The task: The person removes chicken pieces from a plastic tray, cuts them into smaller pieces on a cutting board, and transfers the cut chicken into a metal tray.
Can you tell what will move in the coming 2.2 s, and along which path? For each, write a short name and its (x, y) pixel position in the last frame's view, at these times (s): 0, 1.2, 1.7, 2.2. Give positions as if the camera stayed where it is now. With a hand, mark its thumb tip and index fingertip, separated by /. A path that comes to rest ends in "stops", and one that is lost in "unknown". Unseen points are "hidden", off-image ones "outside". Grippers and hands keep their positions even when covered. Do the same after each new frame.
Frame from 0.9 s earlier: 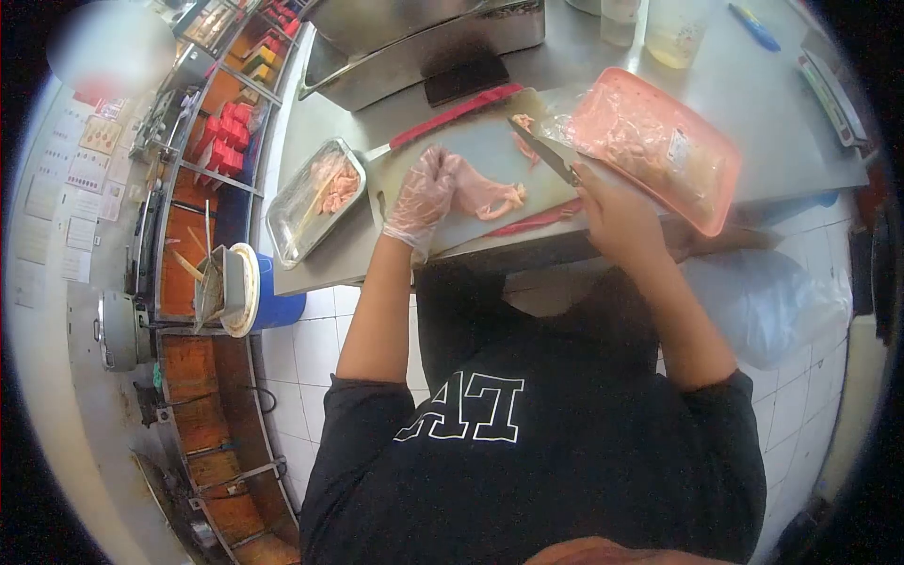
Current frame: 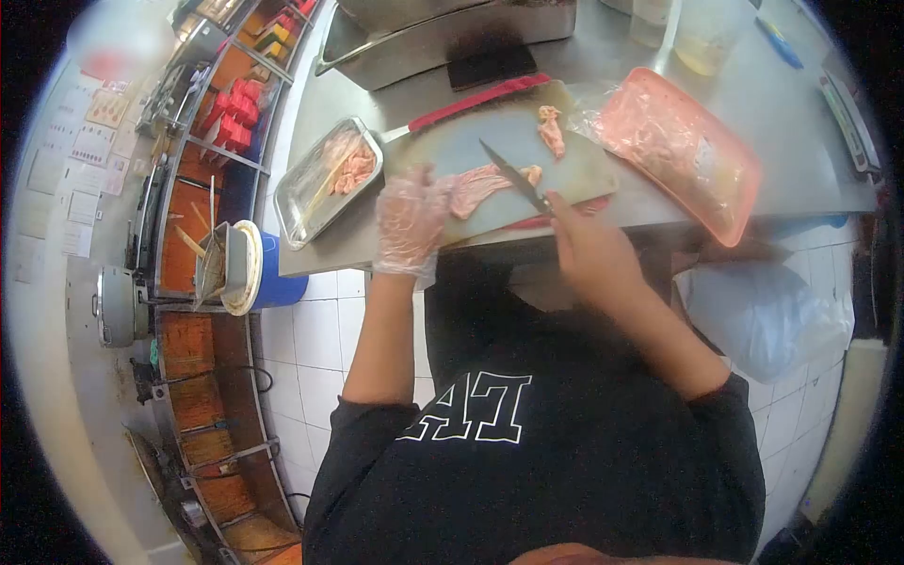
kitchen knife: (520, 181) (489, 170) (561, 185) (570, 161)
thin fatty chicken strip: (525, 175) (525, 175) (522, 156) (527, 143)
left hand: (452, 188)/(430, 177) (492, 193)/(486, 190) (441, 178)/(434, 175) (452, 167)/(445, 164)
right hand: (560, 228)/(553, 195) (529, 232)/(515, 182) (599, 238)/(592, 205) (613, 213)/(607, 178)

